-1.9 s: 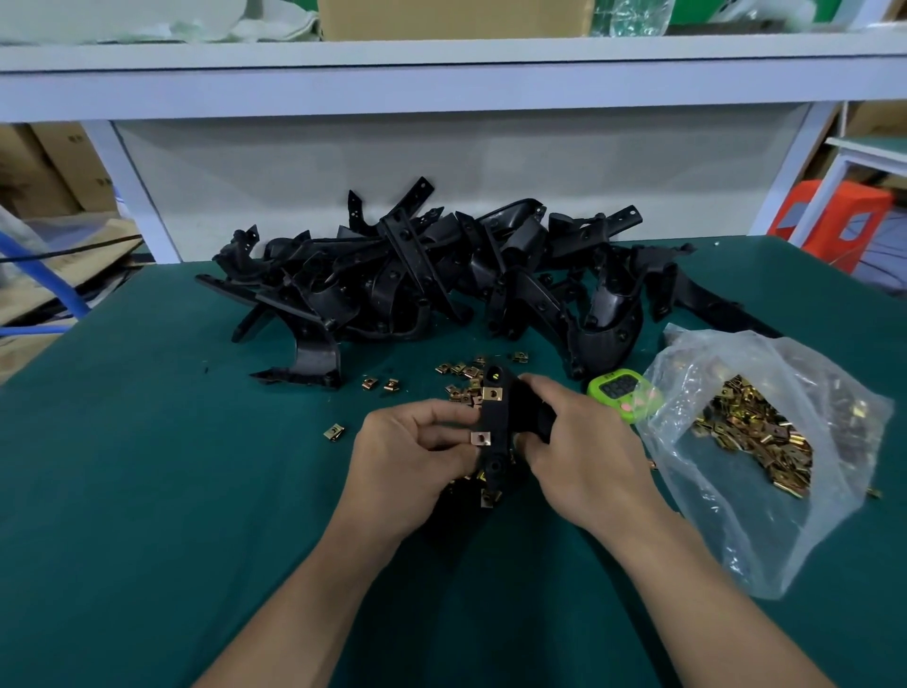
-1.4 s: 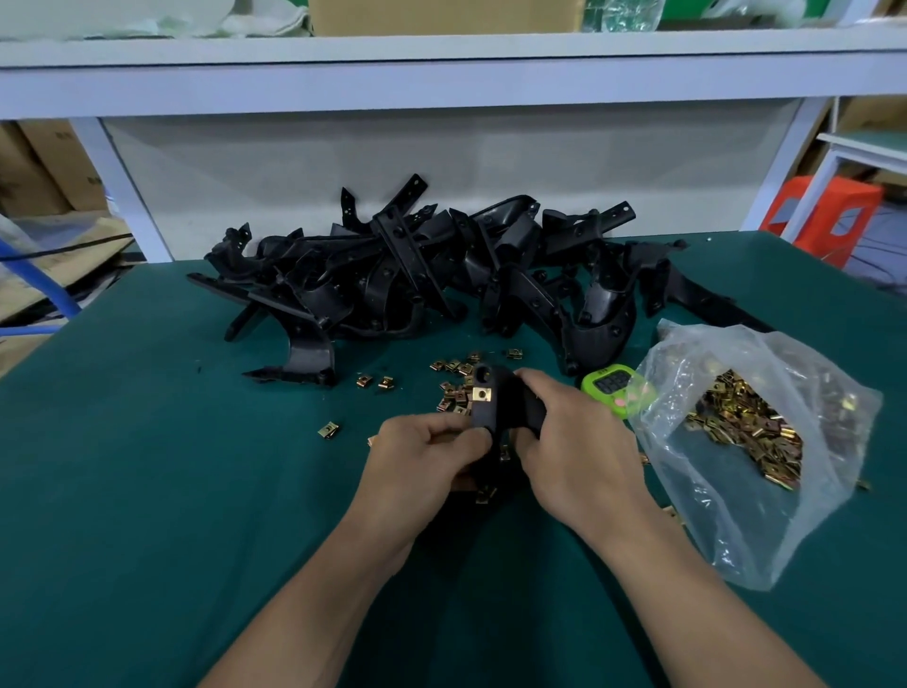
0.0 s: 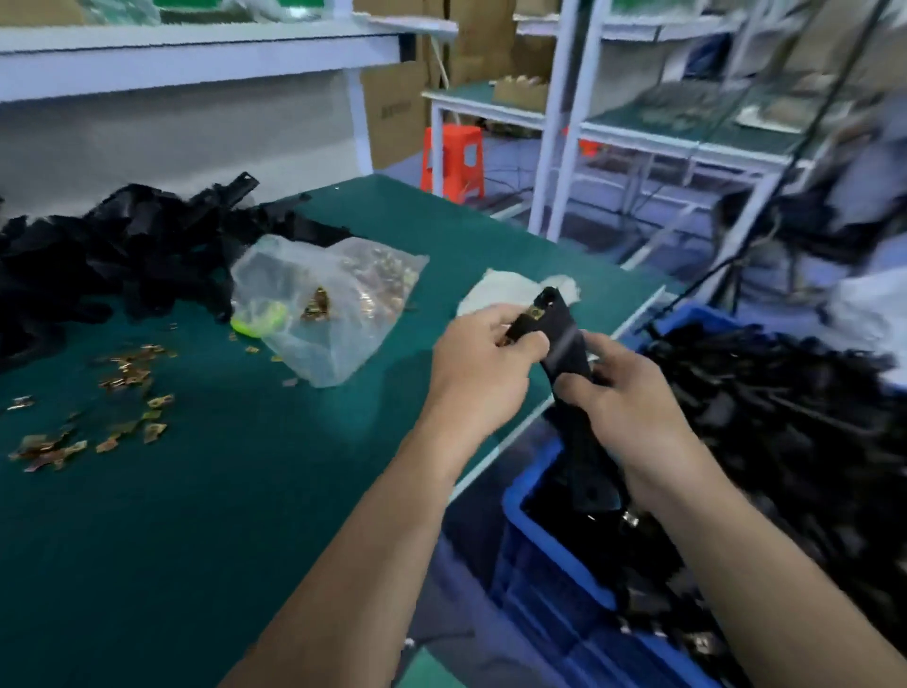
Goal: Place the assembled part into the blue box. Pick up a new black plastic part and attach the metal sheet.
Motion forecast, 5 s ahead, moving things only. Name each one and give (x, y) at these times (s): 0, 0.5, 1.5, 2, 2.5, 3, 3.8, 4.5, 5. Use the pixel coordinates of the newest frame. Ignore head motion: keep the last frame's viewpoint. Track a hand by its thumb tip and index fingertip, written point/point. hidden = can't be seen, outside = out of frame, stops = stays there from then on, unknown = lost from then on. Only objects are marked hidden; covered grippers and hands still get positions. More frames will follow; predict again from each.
black plastic bracket: (572, 383) (807, 445) hidden hidden hidden hidden hidden hidden hidden
black plastic bracket: (165, 271) (165, 271) (165, 271) (165, 271) (185, 253) (109, 340) (153, 367) (156, 370) (137, 374)
left hand: (540, 346)/(553, 338) (798, 437)/(785, 416) (468, 242)/(483, 253) (64, 389)/(67, 375) (126, 372)/(124, 357) (85, 370)/(85, 359) (72, 393)/(78, 374) (66, 391)/(73, 369) (101, 380)/(92, 351)
right hand: (556, 389)/(540, 349) (834, 432)/(835, 427) (486, 260)/(473, 278) (143, 329)/(157, 293) (157, 294)/(182, 247) (159, 337)/(138, 325) (188, 368)/(183, 357) (175, 379)/(175, 301) (123, 391)/(86, 363)

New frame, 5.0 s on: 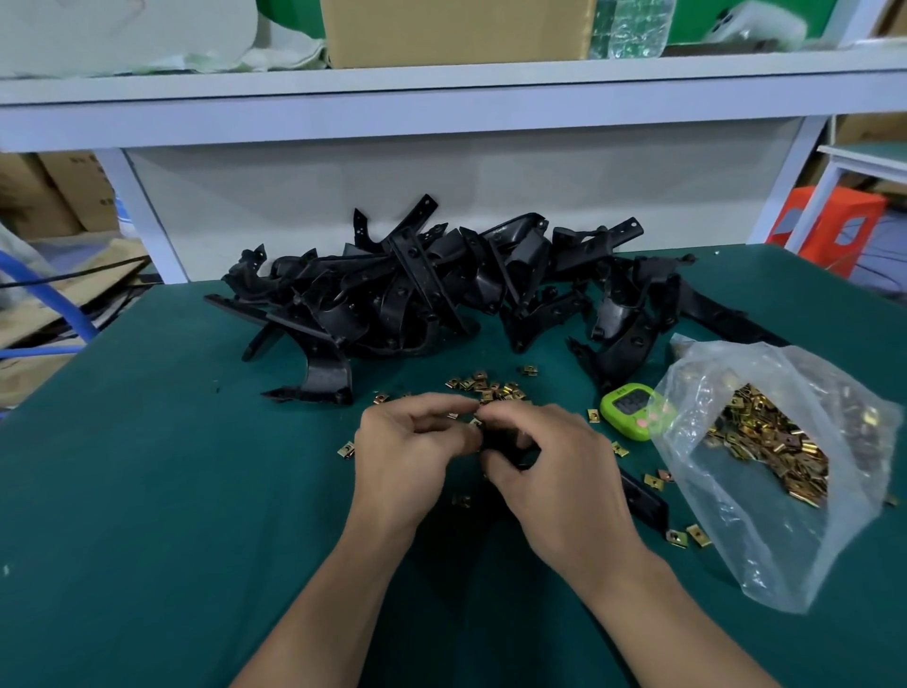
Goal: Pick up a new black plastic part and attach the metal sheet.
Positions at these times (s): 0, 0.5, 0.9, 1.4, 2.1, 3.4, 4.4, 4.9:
black plastic bracket: (516, 451) (516, 451) (516, 451) (516, 451) (516, 451) (516, 451) (542, 427) (525, 437)
brass metal clip: (475, 421) (484, 435) (496, 429) (493, 429) (498, 435) (426, 381) (452, 389) (464, 411)
left hand: (477, 438)/(481, 402) (476, 428)/(486, 410) (480, 422)/(491, 407) (477, 444)/(494, 418) (491, 440)/(494, 427) (425, 385)/(432, 391) (450, 402)/(451, 387) (456, 408)/(473, 398)
right hand: (485, 454)/(473, 415) (481, 451)/(480, 432) (488, 443)/(490, 425) (489, 439)/(491, 432) (499, 445)/(491, 421) (513, 441)/(503, 360) (494, 457)/(520, 450) (522, 479)/(547, 471)

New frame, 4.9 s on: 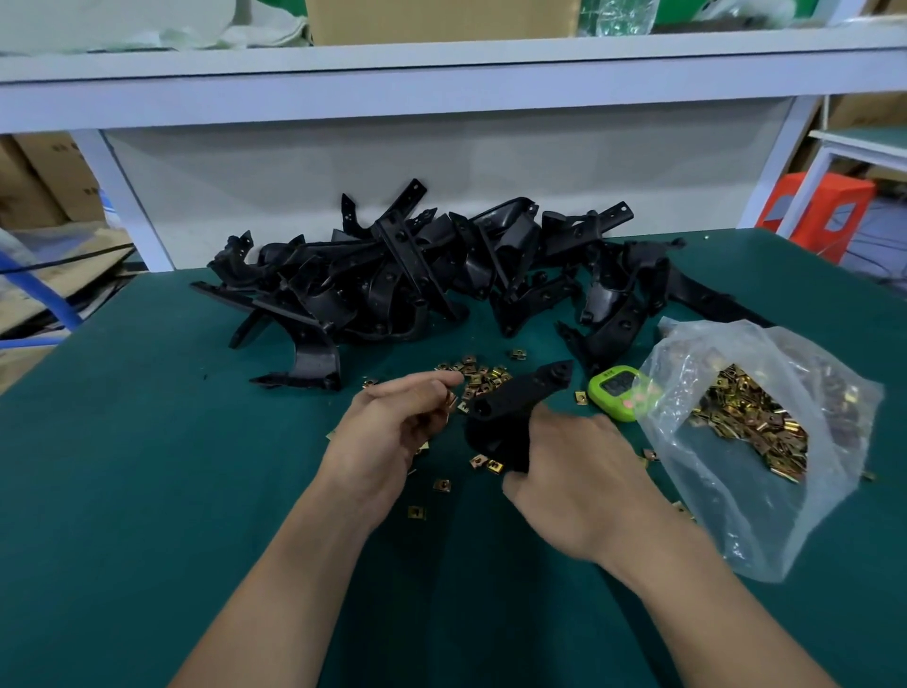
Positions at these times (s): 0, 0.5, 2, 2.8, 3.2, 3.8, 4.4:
black plastic bracket: (510, 417) (510, 435) (500, 457) (493, 456) (500, 452) (457, 404) (558, 427)
brass metal clip: (451, 393) (463, 402) (476, 440) (481, 430) (489, 408) (398, 383) (521, 408)
left hand: (443, 391)/(460, 380) (457, 399)/(466, 391) (480, 450)/(474, 448) (481, 425)/(483, 393) (501, 408)/(496, 398) (411, 388)/(420, 417) (477, 448)/(480, 429)
right hand: (509, 460)/(533, 451) (543, 464)/(521, 463) (522, 461)/(505, 475) (521, 466)/(512, 479) (517, 475)/(507, 464) (505, 416)/(513, 350) (561, 369)/(562, 387)

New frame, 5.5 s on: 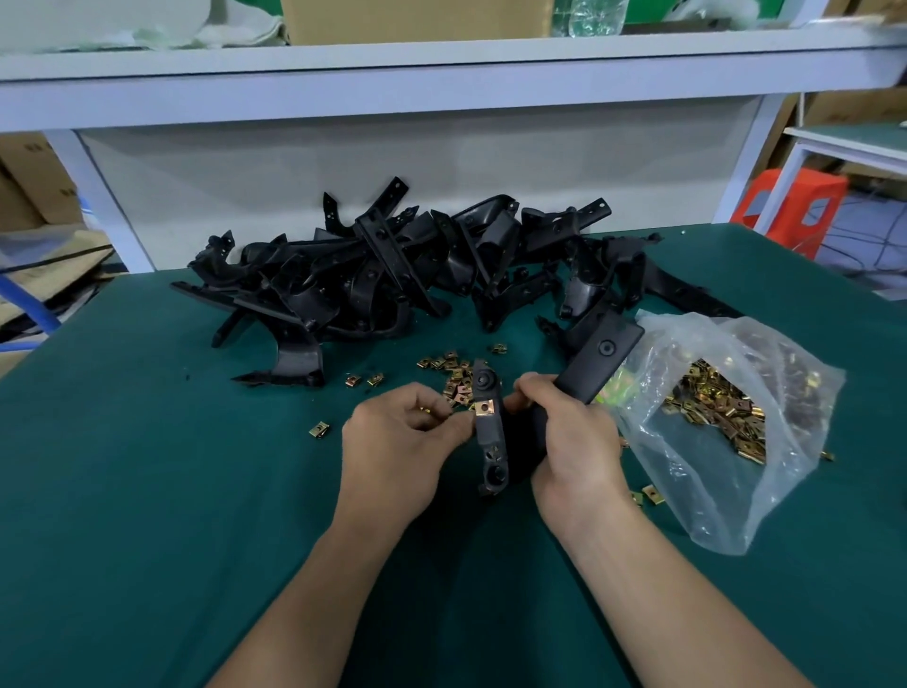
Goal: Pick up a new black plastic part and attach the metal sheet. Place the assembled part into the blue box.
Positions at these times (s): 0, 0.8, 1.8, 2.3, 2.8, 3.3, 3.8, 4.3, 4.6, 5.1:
black plastic bracket: (527, 423) (536, 418) (524, 410) (525, 416) (524, 416) (530, 409) (525, 414) (521, 405) (495, 396) (741, 514)
brass metal clip: (483, 409) (501, 391) (488, 378) (489, 389) (484, 389) (491, 380) (492, 393) (481, 375) (444, 368) hidden
brass metal clip: (429, 413) (490, 441) (466, 407) (478, 438) (473, 438) (475, 414) (484, 419) (470, 420) hidden hidden
left hand: (470, 415)/(455, 424) (488, 445)/(506, 423) (459, 393)/(473, 426) (477, 412)/(491, 443) (485, 418)/(480, 443) (488, 419)/(489, 434) (524, 416)/(505, 462) (494, 415)/(476, 466) (459, 405)/(463, 419) (704, 422)/(725, 324)
right hand: (518, 376)/(522, 388) (534, 371)/(539, 379) (528, 364)/(526, 367) (515, 364)/(521, 380) (512, 361)/(515, 372) (526, 360)/(526, 368) (526, 372)/(515, 399) (536, 355)/(510, 381) (489, 389)/(477, 381) (702, 514)/(683, 474)

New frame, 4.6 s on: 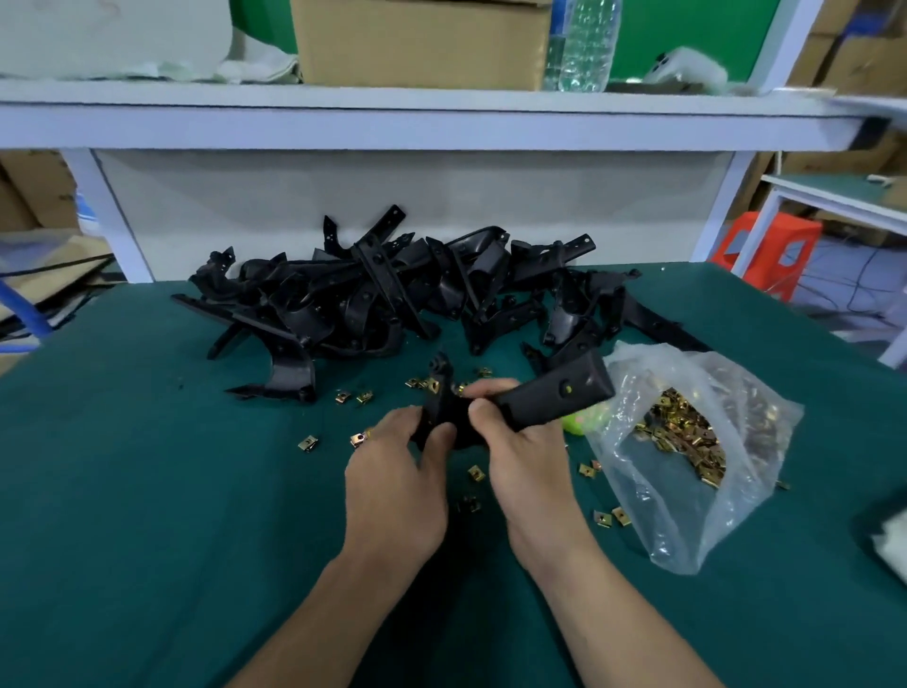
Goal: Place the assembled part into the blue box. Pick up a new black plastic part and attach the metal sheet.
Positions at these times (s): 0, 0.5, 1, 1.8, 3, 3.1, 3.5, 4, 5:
black plastic bracket: (479, 413) (691, 524) outside outside hidden hidden hidden hidden hidden
black plastic bracket: (390, 288) (390, 288) (390, 288) (390, 288) (390, 288) (390, 288) (390, 277) (449, 297) (425, 389)
left hand: (445, 420)/(448, 433) (661, 441)/(678, 354) outside outside (406, 435)/(375, 390) (404, 443)/(366, 391) (405, 434)/(415, 416) (382, 435)/(408, 395) (398, 408)/(416, 401)
right hand: (474, 406)/(463, 398) (659, 525)/(642, 487) outside outside (472, 382)/(460, 359) (448, 366)/(446, 339) (411, 320)/(421, 273) (439, 336)/(436, 321) (461, 422)/(465, 355)

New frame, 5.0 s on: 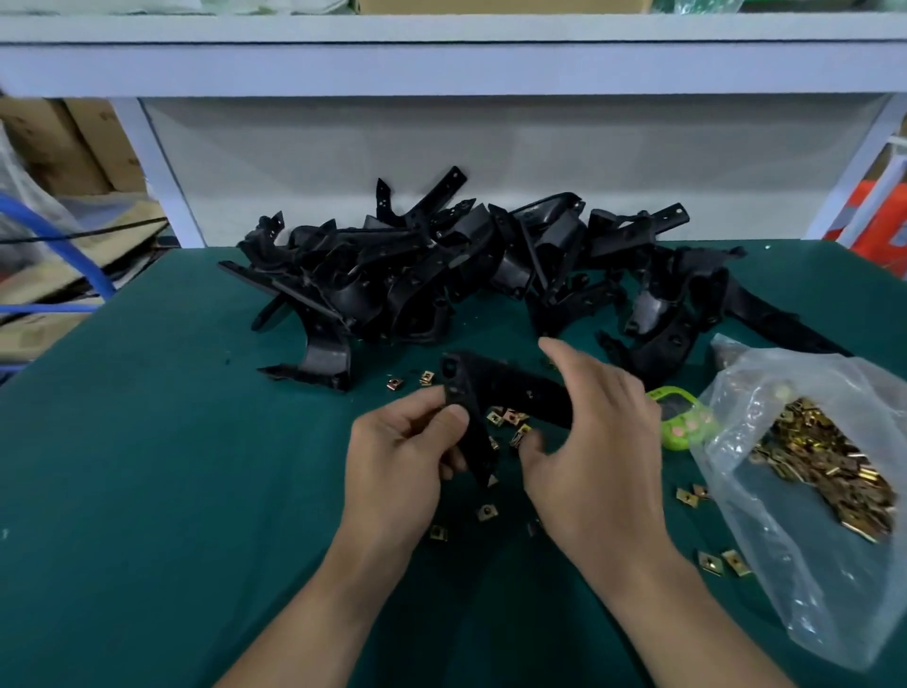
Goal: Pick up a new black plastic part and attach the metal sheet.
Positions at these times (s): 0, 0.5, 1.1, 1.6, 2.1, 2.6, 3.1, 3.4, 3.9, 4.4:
black plastic bracket: (496, 397) (556, 405) (551, 412) (542, 435) (541, 435) (536, 438) (529, 445) (526, 442) (518, 440) (525, 436)
brass metal clip: hidden hidden hidden hidden (472, 410) (451, 402) (476, 421) (478, 427) (477, 424) (488, 411)
left hand: (456, 411)/(479, 407) (495, 454)/(499, 431) (482, 455)/(486, 375) (453, 421)/(481, 395) (469, 416)/(484, 415) (438, 394)/(458, 405) (462, 404)/(487, 427) (462, 405)/(486, 428) (462, 404)/(487, 420) (468, 403)/(493, 408)
right hand: (529, 431)/(539, 353) (563, 420)/(573, 395) (550, 433)/(557, 409) (541, 444)/(567, 448) (540, 447)/(565, 441) (532, 447)/(556, 438) (528, 448)/(538, 426) (530, 445)/(536, 415) (531, 441)/(534, 418) (523, 441)/(540, 420)

